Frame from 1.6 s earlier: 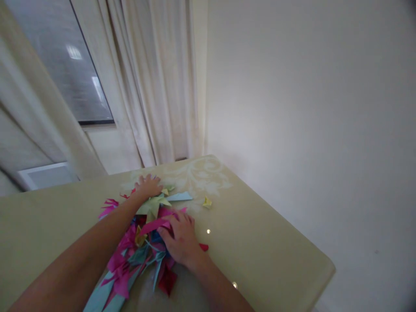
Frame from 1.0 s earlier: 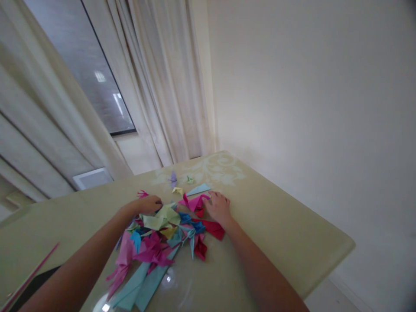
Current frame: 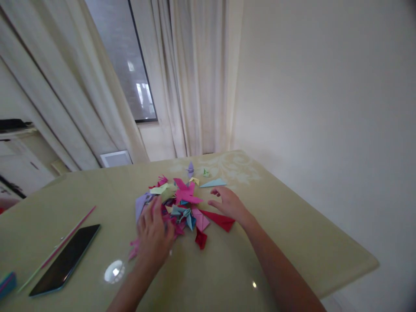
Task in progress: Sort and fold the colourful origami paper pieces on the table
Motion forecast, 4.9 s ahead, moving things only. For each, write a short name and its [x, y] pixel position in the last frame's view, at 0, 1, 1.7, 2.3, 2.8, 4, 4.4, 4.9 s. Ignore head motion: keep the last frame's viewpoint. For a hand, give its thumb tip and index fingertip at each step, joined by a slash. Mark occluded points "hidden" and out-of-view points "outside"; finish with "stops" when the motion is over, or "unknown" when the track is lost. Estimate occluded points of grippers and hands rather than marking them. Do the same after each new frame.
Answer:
red paper plane: [221, 221] [217, 185] [226, 194] [180, 237] [200, 219] [197, 230] [192, 220] [187, 231]
light blue paper plane: [214, 183] [214, 183] [219, 190] [184, 222] [171, 225] [189, 221] [195, 225] [194, 236]
pink paper plane: [200, 219] [202, 224] [179, 228] [168, 221] [179, 239] [196, 258] [188, 225] [187, 228]
left hand: [169, 218]/[163, 198] [199, 240]/[204, 226] [193, 222]/[193, 225] [164, 216]/[184, 211] [173, 213]/[182, 230] [192, 223]/[197, 218] [195, 228]/[198, 216] [202, 233]/[205, 226]
right hand: [208, 204]/[208, 195] [217, 187]/[217, 185] [227, 197]/[226, 195] [192, 234]/[182, 227] [196, 219]/[196, 207] [194, 218]/[195, 219] [202, 218]/[196, 203] [197, 245]/[185, 221]

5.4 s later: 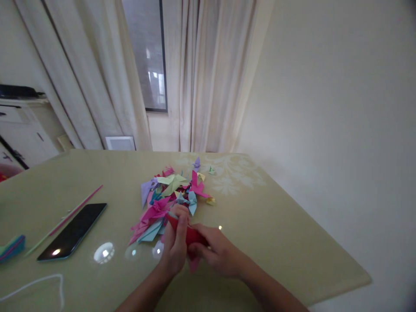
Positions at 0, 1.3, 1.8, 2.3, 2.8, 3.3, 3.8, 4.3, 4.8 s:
red paper plane: [188, 233] [244, 257] stops
pink paper plane: [194, 263] hidden hidden [264, 270] stops
light blue paper crane: [192, 203] [192, 203] [198, 197] [225, 210] [233, 191] stops
yellow paper boat: [211, 201] [211, 201] [211, 201] [211, 201] [211, 201] [215, 206] [221, 197] [231, 213] [234, 223]
left hand: [184, 213]/[187, 224] [226, 258]/[227, 254] [192, 204]/[193, 204] [219, 221]/[223, 220] [204, 204]/[207, 201] [210, 210]/[213, 207] [220, 198]/[217, 203] [208, 206]/[208, 209] [184, 215]/[189, 218]
right hand: [188, 247]/[183, 241] [249, 248]/[250, 248] [253, 245]/[249, 239] [225, 210]/[223, 200] [238, 189]/[235, 189] [237, 190]/[233, 188] [245, 189]/[240, 183] [240, 212]/[236, 205] [243, 224]/[239, 220]

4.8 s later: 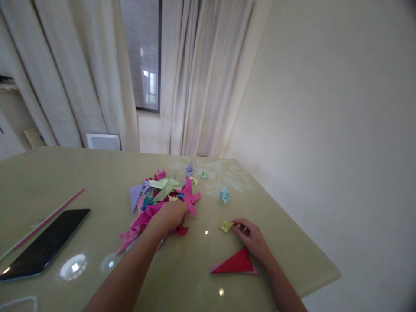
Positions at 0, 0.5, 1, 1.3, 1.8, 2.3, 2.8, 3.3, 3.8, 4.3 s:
red paper boat: [182, 230] [216, 222] [241, 226] stops
dark blue paper boat: hidden hidden hidden hidden [188, 216] [213, 233] stops
red paper boat: hidden hidden hidden hidden hidden hidden hidden [207, 211] [220, 207] [217, 214]
left hand: [178, 219]/[183, 222] [212, 214]/[216, 218] [178, 210]/[179, 208] [174, 208]/[179, 206] [182, 213]/[185, 214] [189, 214]/[192, 214] [195, 210]/[194, 205] [202, 209]/[203, 210] [186, 206]/[185, 205] [194, 209]/[196, 206]
right hand: [235, 227]/[231, 223] [220, 225]/[218, 224] [248, 229]/[248, 230] [249, 228]/[248, 223] [229, 196]/[227, 193] [232, 197]/[229, 199] [227, 201]/[225, 203] [223, 203]/[220, 205] [224, 205]/[221, 208] [221, 209]/[221, 211]

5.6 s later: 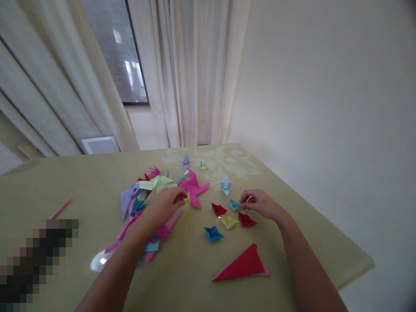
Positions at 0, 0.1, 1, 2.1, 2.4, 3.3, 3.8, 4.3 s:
pink paper plane: hidden hidden hidden [223, 203] [228, 220] [255, 262] [246, 264] [233, 269]
yellow paper boat: [187, 199] [199, 203] [244, 201] hidden hidden [250, 207] stops
left hand: [183, 201]/[186, 200] [195, 205]/[199, 203] [175, 200]/[174, 202] [226, 222]/[224, 205] [214, 198]/[214, 189] [237, 268]/[241, 268] [167, 232]/[175, 222] unknown
right hand: [239, 206]/[242, 205] [238, 202]/[241, 199] [248, 198]/[250, 199] [222, 201]/[217, 197] [220, 203]/[213, 193] [252, 245]/[251, 237] [247, 270]/[247, 246] [237, 281]/[233, 265]

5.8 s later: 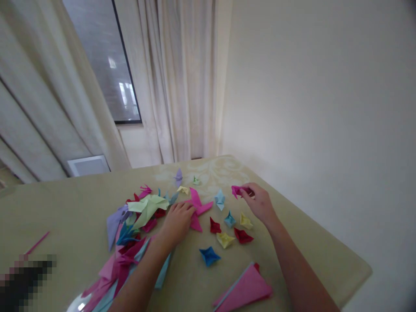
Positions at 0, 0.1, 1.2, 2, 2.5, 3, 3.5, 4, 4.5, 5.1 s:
light blue paper crane: [220, 200] [220, 200] [220, 201] [217, 214] [219, 212] [220, 212] [218, 209] [214, 214] stops
yellow paper boat: [225, 240] [225, 240] [225, 240] [225, 240] [227, 242] [235, 263] stops
light blue paper boat: [229, 220] [229, 220] [229, 220] [229, 220] [226, 225] [229, 233] stops
magenta paper crane: [238, 191] [240, 197] [236, 201] [229, 203] [232, 203] [231, 203] [230, 203] [225, 204] [230, 211] [229, 212]
left hand: [188, 216]/[197, 212] [184, 218]/[193, 213] [215, 197]/[221, 191] [208, 218]/[207, 216] [218, 228]/[218, 225] [215, 218]/[216, 220] [212, 208]/[215, 202] [208, 212]/[212, 209] stops
right hand: [241, 190]/[239, 191] [242, 194]/[240, 195] [239, 203]/[238, 203] [234, 202]/[235, 206] [231, 221]/[225, 221] [236, 201]/[232, 202] [237, 201]/[228, 197] [233, 205]/[227, 205] [229, 210]/[228, 208] [228, 213]/[227, 211]

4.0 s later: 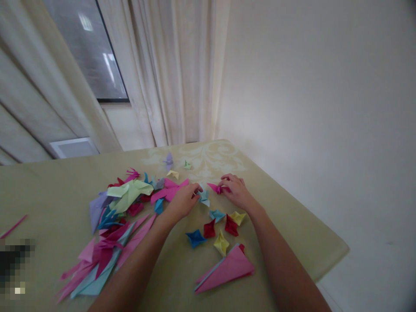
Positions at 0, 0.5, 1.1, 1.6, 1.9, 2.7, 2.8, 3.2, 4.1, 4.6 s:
magenta paper crane: [216, 188] [221, 195] stops
magenta paper pinwheel: [170, 191] [170, 191] [170, 191] [175, 193] [177, 183] [226, 171] [240, 166] [229, 175] [228, 172] [228, 172]
pale blue paper crane: [159, 184] [159, 184] [159, 184] [159, 184] hidden hidden hidden [160, 184] [226, 179] [235, 191]
small teal origami piece: [159, 206] [159, 206] [159, 206] [159, 206] [159, 206] [159, 206] [159, 206] [159, 206] [167, 202] [171, 199]
left hand: [198, 196]/[202, 193] [198, 196]/[202, 195] [198, 197]/[203, 194] [168, 204]/[176, 193] [172, 187]/[174, 187] [187, 177]/[188, 172] [170, 174]/[171, 170] [158, 186]/[159, 184] [181, 186]/[183, 184] [168, 200]/[170, 197]
right hand: [224, 189]/[218, 189] [219, 194]/[219, 192] [218, 197]/[218, 195] [217, 190]/[219, 187] [219, 186]/[219, 182] [230, 171]/[230, 168] [241, 166]/[240, 166] [232, 177]/[233, 180] [229, 178]/[227, 176] [238, 190]/[235, 189]

